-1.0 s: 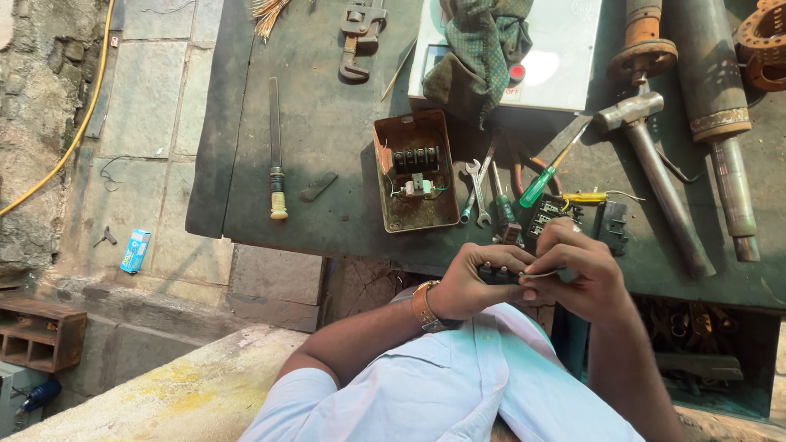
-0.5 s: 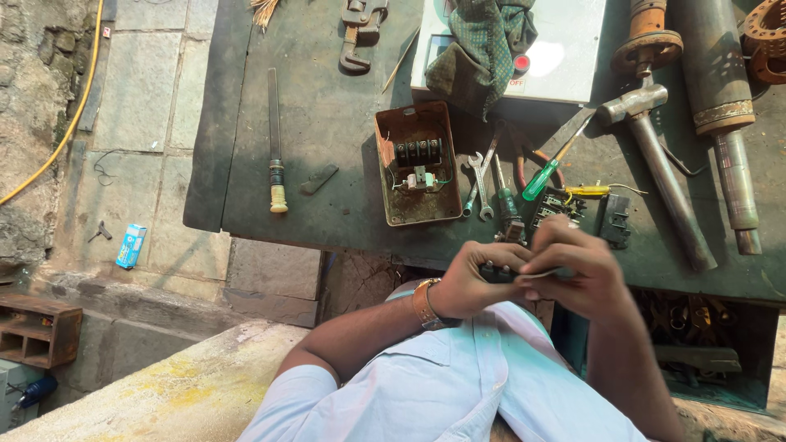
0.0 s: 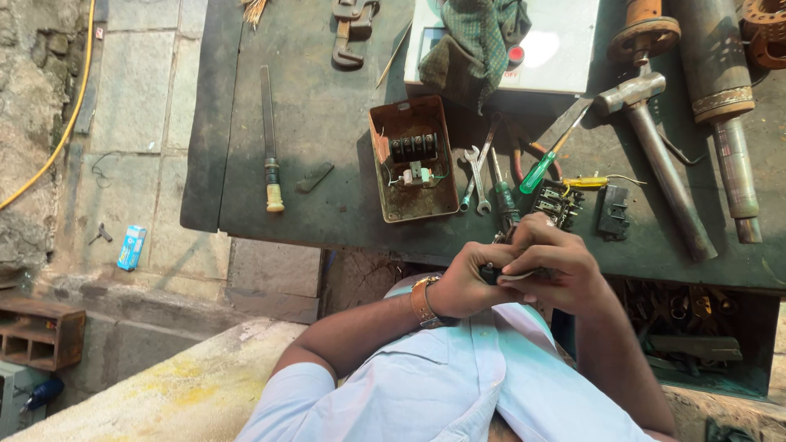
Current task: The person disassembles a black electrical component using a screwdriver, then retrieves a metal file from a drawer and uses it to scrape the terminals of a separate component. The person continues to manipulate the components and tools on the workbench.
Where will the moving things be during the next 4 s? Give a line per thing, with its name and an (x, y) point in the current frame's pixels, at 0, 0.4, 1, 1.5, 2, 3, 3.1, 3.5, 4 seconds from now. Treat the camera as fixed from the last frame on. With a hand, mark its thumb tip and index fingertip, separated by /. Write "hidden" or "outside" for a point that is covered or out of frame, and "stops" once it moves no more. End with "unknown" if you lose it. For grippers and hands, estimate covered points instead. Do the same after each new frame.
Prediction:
black terminal block: (494, 274) (499, 271) (503, 259) (502, 260) (504, 258) (505, 261) (504, 258) (509, 262) (514, 261)
small thin abrasive strip: (519, 275) (528, 267) (550, 257) (549, 258) (532, 257) (543, 257) (552, 252) (547, 256) (554, 256)
left hand: (528, 298)/(533, 281) (530, 295)/(533, 282) (526, 280)/(531, 261) (529, 284)/(534, 262) (533, 280)/(532, 266) (534, 285)/(540, 266) (533, 281)/(538, 263) (534, 285)/(542, 269) (539, 285)/(542, 269)
right hand: (511, 292)/(514, 270) (517, 286)/(518, 261) (544, 263)/(543, 248) (529, 262)/(534, 250) (524, 260)/(521, 247) (511, 271)/(532, 251) (513, 272)/(534, 251) (518, 281)/(536, 254) (519, 287)/(538, 256)

